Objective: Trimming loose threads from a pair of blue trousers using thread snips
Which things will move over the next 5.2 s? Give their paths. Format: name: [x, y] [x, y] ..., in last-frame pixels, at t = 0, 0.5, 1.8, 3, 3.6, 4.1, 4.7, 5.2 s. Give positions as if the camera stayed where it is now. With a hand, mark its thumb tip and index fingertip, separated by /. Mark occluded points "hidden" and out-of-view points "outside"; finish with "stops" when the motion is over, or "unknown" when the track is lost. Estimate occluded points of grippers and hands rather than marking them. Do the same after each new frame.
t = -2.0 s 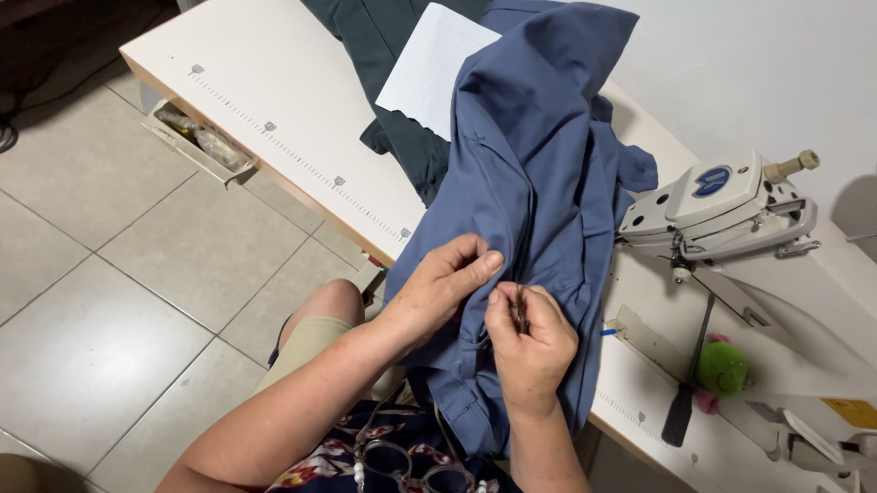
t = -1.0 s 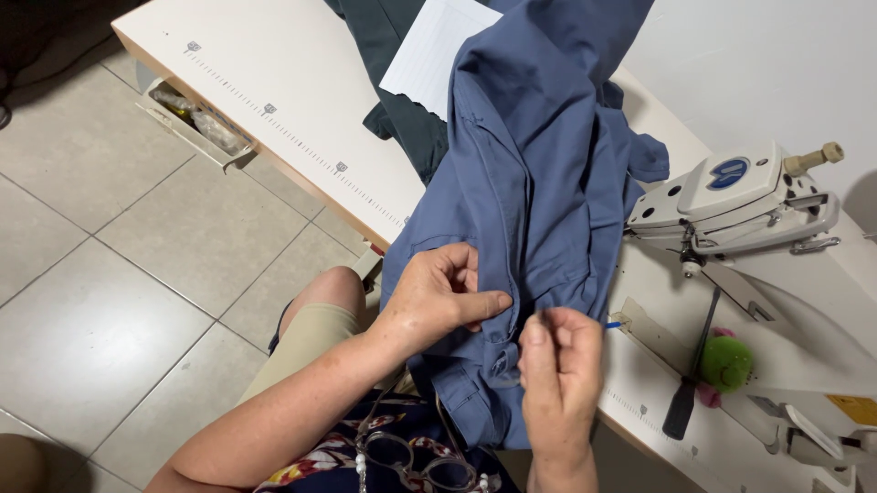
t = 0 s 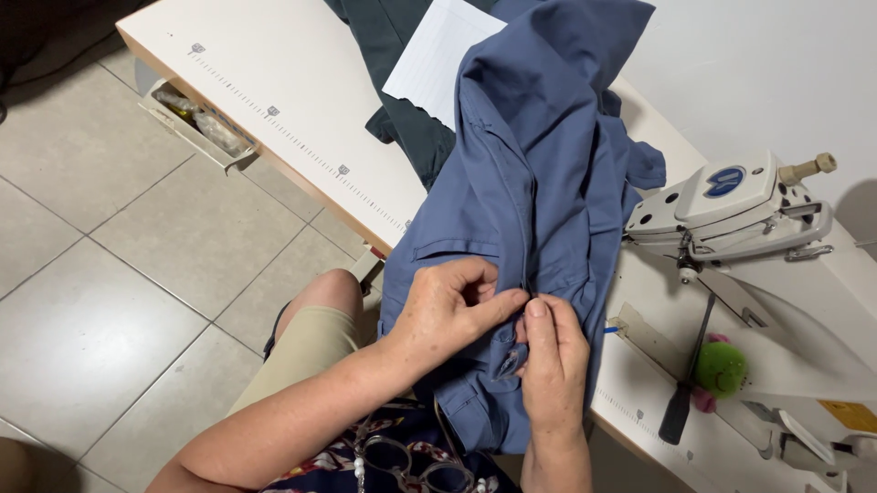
black thread snips: [529, 304] [528, 298] [530, 298] [529, 329] [490, 365] [507, 328] [515, 315] [529, 293]
left hand: [517, 293]/[481, 306] [516, 290]/[473, 302] [511, 282]/[472, 295] [477, 303]/[441, 317] [453, 287]/[439, 308] [454, 290]/[455, 288] [457, 299]/[478, 277] [475, 268]/[480, 267]
right hand: [537, 306]/[520, 316] [536, 297]/[524, 295] [531, 305]/[520, 304] [511, 321]/[501, 302] [456, 343]/[463, 330] [470, 316]/[483, 291] [493, 294]/[491, 297] [502, 278]/[500, 295]

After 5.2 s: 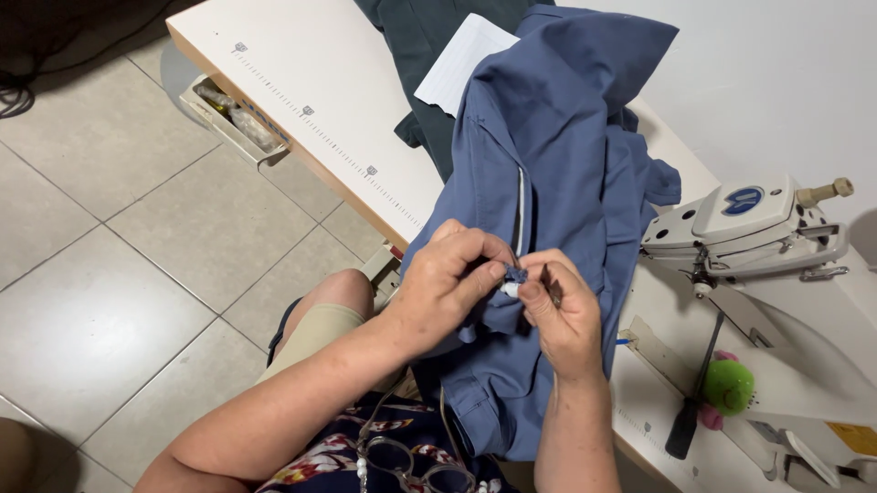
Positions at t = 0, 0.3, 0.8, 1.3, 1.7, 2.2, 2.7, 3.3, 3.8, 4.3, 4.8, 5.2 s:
black thread snips: [551, 293] [530, 305] [538, 292] [556, 278] [528, 296] [529, 297] [525, 297] [521, 292] [513, 294] [514, 291] [513, 300] [570, 328]
left hand: [505, 264]/[508, 264] [503, 277]/[501, 275] [495, 286]/[499, 275] [497, 265]/[479, 277] [497, 265]/[486, 281] [499, 265]/[492, 280] [500, 272]/[498, 282] [503, 272]/[505, 277] [500, 277]/[508, 272] [501, 277]/[511, 272] [499, 274]/[511, 276] [467, 267]/[477, 258]
right hand: [526, 278]/[522, 294] [498, 295]/[511, 294] [507, 289]/[545, 243] [543, 286]/[554, 274] [523, 303]/[512, 304] [524, 306]/[513, 301] [515, 304]/[514, 298] [515, 298]/[515, 296] [523, 296]/[504, 307] [522, 293]/[501, 311] [535, 288]/[497, 303] [521, 304]/[544, 280]

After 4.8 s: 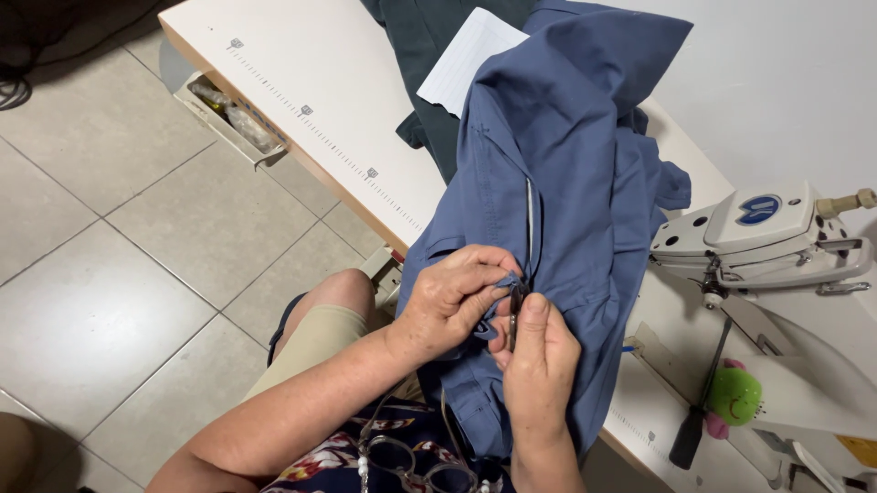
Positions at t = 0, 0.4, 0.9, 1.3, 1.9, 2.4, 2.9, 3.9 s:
blue trousers: [552, 215] [545, 216] [546, 227] [542, 233] [543, 234] [537, 232] [543, 225] [542, 225]
black thread snips: [515, 310] [575, 340] [516, 331] [512, 345] [520, 328] [537, 308] [525, 299] [533, 303]
left hand: [501, 284]/[513, 285] [468, 279]/[478, 269] [460, 314]/[469, 312] [458, 318]/[466, 303] [457, 285]/[474, 273] [481, 285]/[475, 275] [497, 279]/[496, 288] [489, 270]/[494, 283]
right hand: [538, 298]/[499, 312] [524, 314]/[548, 289] [486, 326]/[498, 318] [501, 312]/[493, 306] [502, 293]/[494, 300] [515, 279]/[515, 279] [517, 305]/[506, 315] [529, 312]/[511, 303]

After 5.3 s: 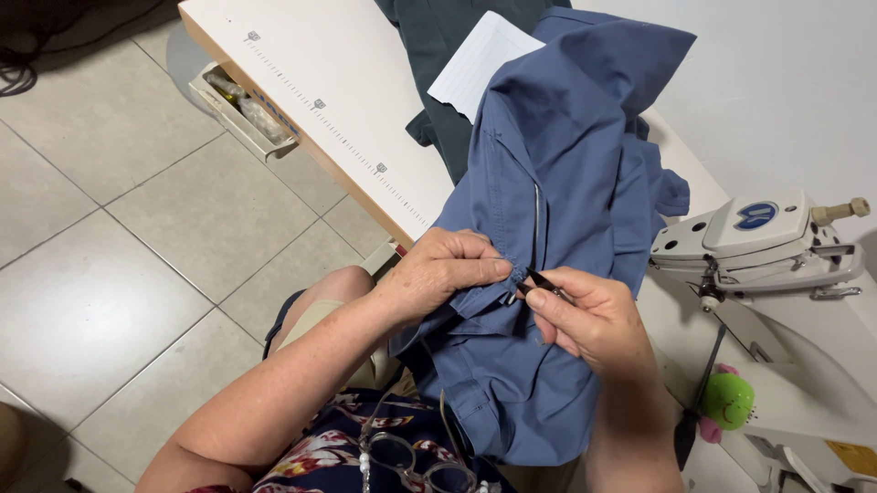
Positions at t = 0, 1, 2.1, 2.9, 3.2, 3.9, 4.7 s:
black thread snips: [539, 285] [532, 270] [548, 284] [535, 279] [726, 310] [528, 298] [533, 300]
left hand: [506, 271]/[501, 285] [515, 264]/[510, 278] [523, 258]/[522, 267] [515, 263]/[516, 268] [479, 251]/[479, 256] [487, 266]/[488, 284] [496, 271]/[491, 291]
right hand: [534, 298]/[521, 284] [529, 275]/[517, 292] [566, 264]/[531, 285] [546, 268]/[532, 295] [745, 330]/[690, 339] [523, 305]/[509, 306] [529, 311]/[518, 312]

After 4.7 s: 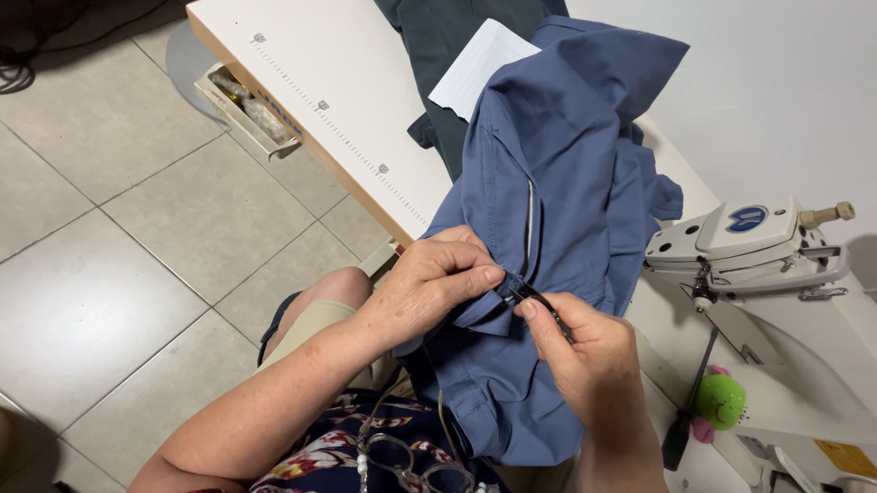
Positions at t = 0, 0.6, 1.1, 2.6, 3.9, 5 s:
black thread snips: [534, 300] [530, 292] [535, 298] [538, 303] [563, 320] [515, 320]
left hand: [499, 270]/[493, 290] [500, 266]/[490, 288] [502, 265]/[501, 274] [505, 264]/[501, 277] [501, 285]/[502, 287] [467, 298]/[455, 309]
right hand: [530, 311]/[519, 312] [522, 295]/[511, 310] [533, 305]/[515, 305] [542, 301]/[525, 309] [518, 306]/[544, 262] [471, 309]/[471, 287]

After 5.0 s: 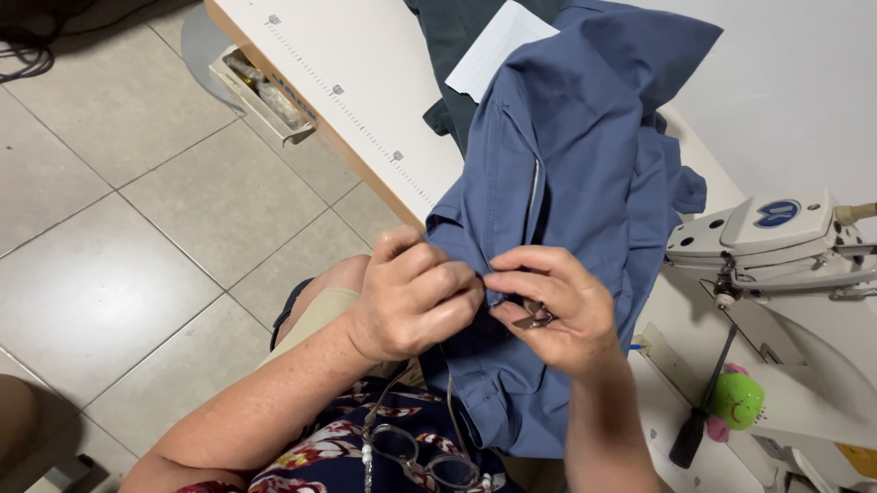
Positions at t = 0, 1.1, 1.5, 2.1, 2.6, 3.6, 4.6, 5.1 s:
black thread snips: [534, 315] [564, 286] [537, 288] [553, 280] [563, 301] [558, 342] [551, 343] [540, 355]
left hand: [486, 291]/[473, 302] [513, 260]/[506, 256] [501, 256]/[498, 253] [495, 252]/[498, 245] [508, 269]/[518, 260] [476, 329]/[467, 340] [502, 316]/[489, 324] [491, 317]/[471, 340]
right hand: [489, 303]/[489, 280] [527, 268]/[531, 257] [513, 263]/[515, 258] [520, 259]/[520, 271] [535, 279]/[542, 255] [532, 319]/[531, 324] [520, 323]/[517, 331] [514, 325]/[514, 332]

